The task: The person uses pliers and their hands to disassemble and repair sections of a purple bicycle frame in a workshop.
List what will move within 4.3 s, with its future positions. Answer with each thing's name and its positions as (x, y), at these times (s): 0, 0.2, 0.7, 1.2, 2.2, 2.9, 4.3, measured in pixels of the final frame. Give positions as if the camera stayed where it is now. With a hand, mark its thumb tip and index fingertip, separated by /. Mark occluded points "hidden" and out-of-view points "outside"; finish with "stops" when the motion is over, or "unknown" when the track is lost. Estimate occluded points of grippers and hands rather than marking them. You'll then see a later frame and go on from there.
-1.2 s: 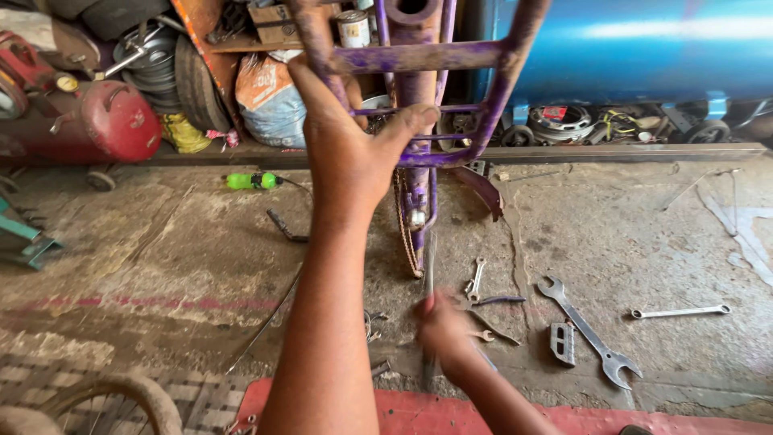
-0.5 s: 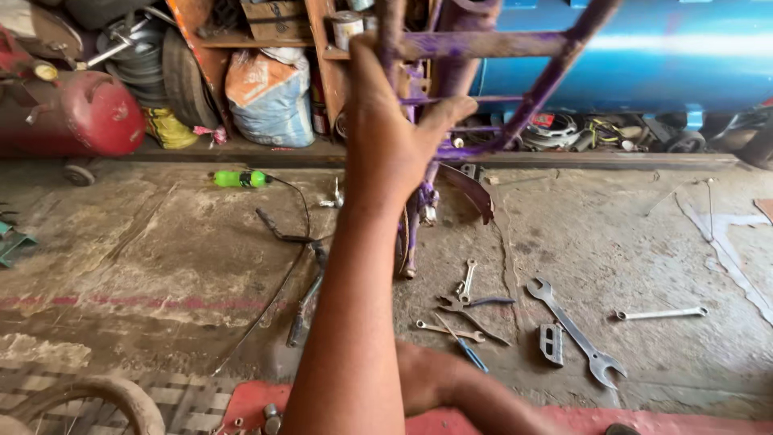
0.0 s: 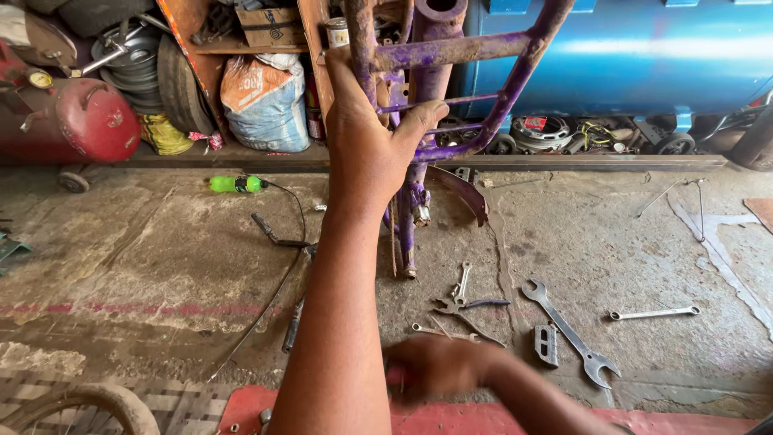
purple bicycle frame: (425, 118) (424, 114) (427, 119) (418, 124) (415, 118) (426, 118) (403, 123)
red and black groove-joint pliers: (395, 377) (437, 291) (460, 288) (489, 265) (465, 274) (472, 314) (591, 236)
left hand: (447, 103)/(375, 60) (449, 101)/(380, 64) (444, 104)/(365, 67) (426, 106)/(347, 56) (431, 105)/(357, 62) (444, 109)/(376, 67) (407, 112)/(332, 66)
right hand: (397, 393)/(387, 373) (422, 309)/(427, 291) (458, 297)/(441, 278) (470, 265)/(459, 262) (473, 291)/(471, 280) (464, 307)/(454, 312) (581, 232)/(572, 226)

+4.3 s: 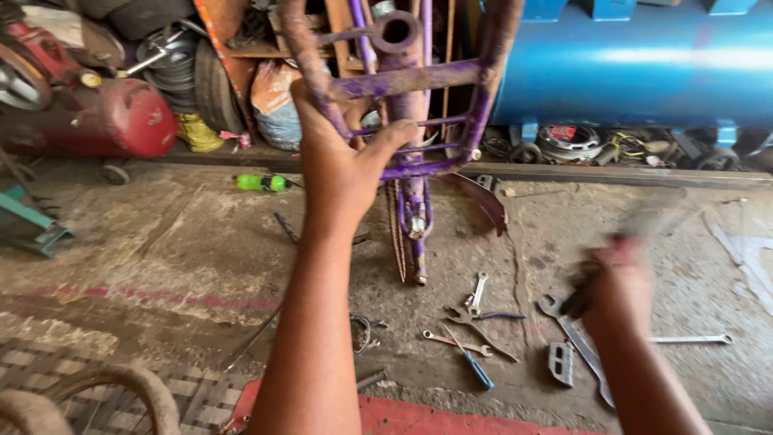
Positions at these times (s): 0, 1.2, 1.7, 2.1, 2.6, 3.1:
purple bicycle frame: (408, 135) (437, 134) (447, 141) (431, 141) (431, 136) (421, 124)
red and black groove-joint pliers: (614, 254) hidden (477, 383) (472, 347) (517, 190) (496, 217)
left hand: (412, 124)/(339, 79) (421, 96)/(420, 92) (430, 109)/(436, 127) (383, 98)/(389, 123) (414, 149)/(385, 161) (459, 179)/(435, 171)
right hand: (603, 248)/(594, 241) (448, 337)/(447, 322) (481, 416)/(475, 378) (460, 363)/(465, 359) (512, 197)/(500, 189) (492, 226)/(476, 212)

